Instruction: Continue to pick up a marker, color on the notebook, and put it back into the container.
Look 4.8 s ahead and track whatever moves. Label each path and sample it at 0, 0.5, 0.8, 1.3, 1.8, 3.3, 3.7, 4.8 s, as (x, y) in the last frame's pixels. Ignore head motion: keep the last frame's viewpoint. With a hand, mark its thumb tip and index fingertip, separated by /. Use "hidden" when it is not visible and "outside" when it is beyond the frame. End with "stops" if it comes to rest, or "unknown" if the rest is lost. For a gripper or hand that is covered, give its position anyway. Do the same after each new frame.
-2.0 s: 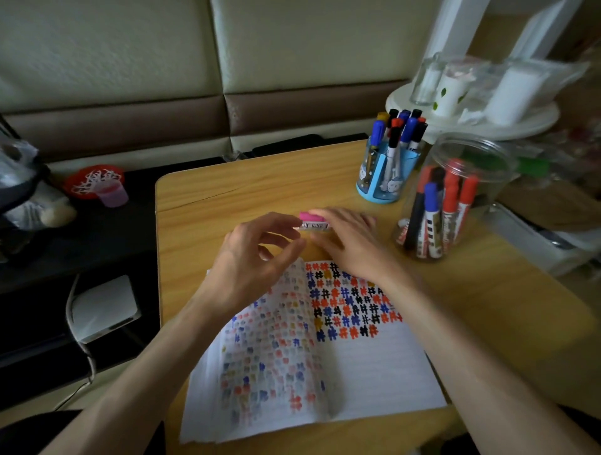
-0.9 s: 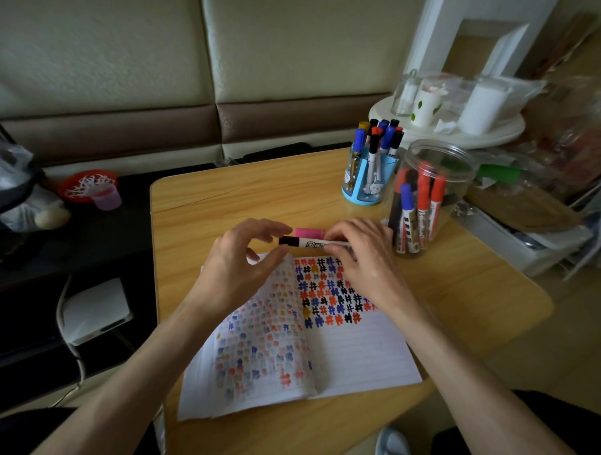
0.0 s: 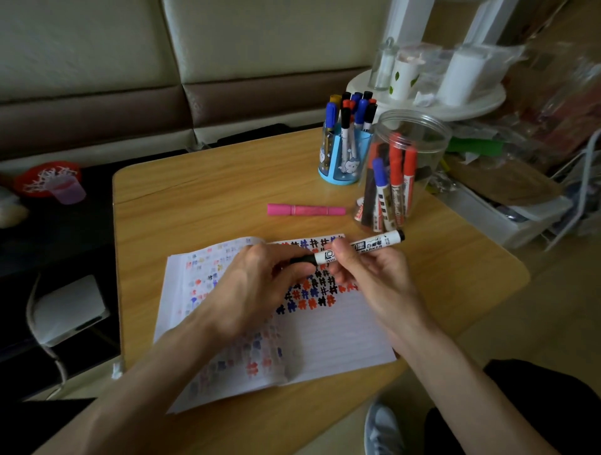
white marker with black end: (349, 249) (393, 257) (386, 264) (386, 267) (387, 267) (385, 269) (393, 260) (390, 268)
black marker cap: (302, 260) (286, 264) (298, 267) (298, 269) (298, 268) (298, 268) (309, 272) (315, 268)
left hand: (311, 262)/(316, 259) (297, 273)/(304, 265) (309, 271)/(311, 260) (307, 274)/(310, 260) (308, 276)/(312, 259) (311, 274)/(312, 258) (308, 281)/(316, 264) (317, 275)/(322, 262)
right hand: (339, 247)/(333, 269) (374, 257)/(367, 274) (359, 270)/(357, 282) (356, 276)/(358, 283) (357, 277)/(359, 281) (355, 280)/(358, 286) (366, 267)/(362, 263) (359, 278)/(361, 277)

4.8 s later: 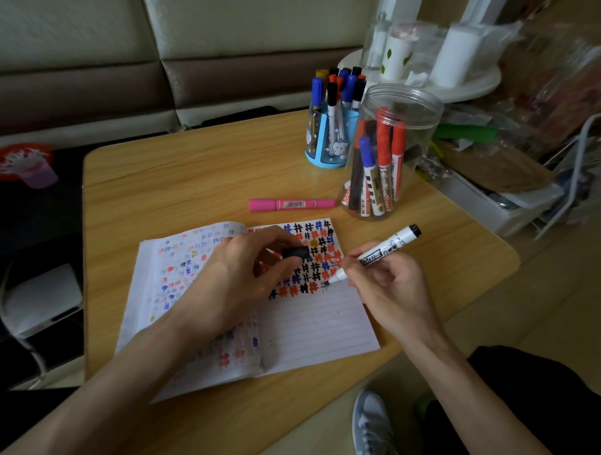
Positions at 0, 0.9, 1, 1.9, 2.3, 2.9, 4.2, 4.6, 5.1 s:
white marker with black end: (376, 253) (376, 255) (379, 253) (360, 250) (363, 248) (430, 232) hidden hidden hidden
black marker cap: (296, 252) (294, 251) (295, 252) (299, 255) (300, 257) (379, 258) hidden hidden hidden
left hand: (297, 260)/(303, 246) (298, 258)/(303, 246) (298, 259)/(303, 245) (300, 262)/(308, 248) (302, 257)/(312, 243) (393, 282)/(384, 238) (322, 259)/(327, 242) (264, 243)/(266, 229) (245, 239)/(246, 225)
right hand: (343, 264)/(345, 262) (344, 265)/(345, 267) (346, 262)/(347, 264) (333, 261)/(330, 250) (330, 260)/(327, 256) (425, 223)/(414, 226) (413, 238)/(413, 221) (316, 214)/(317, 198) (290, 215)/(295, 190)

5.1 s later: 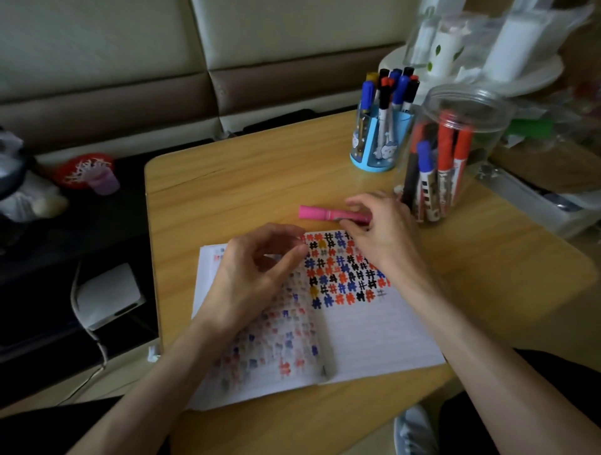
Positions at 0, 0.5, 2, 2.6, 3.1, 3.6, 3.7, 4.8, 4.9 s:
pink marker: (338, 215) (332, 222) (418, 241) (416, 243) (408, 245) (414, 245) stops
pink marker cap: (313, 213) (299, 224) (371, 254) (371, 258) (368, 259) (372, 261) (371, 261) (367, 265) (366, 266)
left hand: (304, 248)/(304, 233) (304, 236)/(296, 202) (381, 262)/(388, 245) (375, 264)/(391, 262) (383, 263)/(381, 252) (379, 266)/(392, 258) (380, 267)/(389, 260) (379, 267)/(387, 269) (379, 267)/(385, 273)
right hand: (341, 221)/(346, 196) (333, 232)/(336, 215) (409, 242)/(397, 252) (404, 247)/(393, 248) (400, 242)/(389, 249) (402, 248)/(397, 250) (401, 249)/(396, 250) stops

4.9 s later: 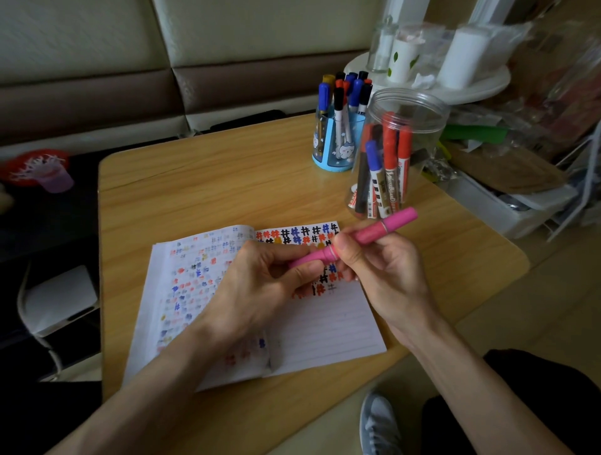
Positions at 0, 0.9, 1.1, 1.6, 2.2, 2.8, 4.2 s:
pink marker: (356, 239) (464, 195) (391, 228) (384, 248) (377, 253) (386, 250) (393, 238)
pink marker cap: (309, 259) (245, 244) (286, 258) (292, 258) (292, 257) (294, 259) (312, 267)
left hand: (322, 260)/(329, 266) (265, 249)/(265, 229) (301, 268)/(300, 244) (306, 265)/(306, 247) (306, 260)/(303, 247) (309, 261)/(307, 248) (323, 277)/(322, 257)
right hand: (338, 241)/(334, 245) (440, 186)/(431, 201) (367, 228)/(363, 241) (359, 252)/(357, 262) (351, 258)/(352, 267) (360, 253)/(363, 264) (370, 239)/(363, 249)

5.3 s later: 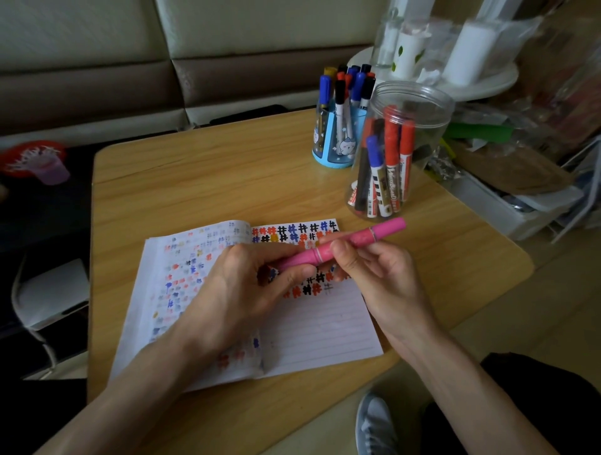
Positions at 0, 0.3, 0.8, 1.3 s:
pink marker: (343, 244) (346, 242) (470, 238) outside
pink marker cap: (299, 260) (302, 256) (419, 258) outside
left hand: (311, 266)/(315, 254) (316, 263)/(315, 254) (406, 297)/(393, 243) outside
right hand: (339, 251)/(325, 245) (353, 243)/(339, 236) (458, 236)/(453, 237) outside

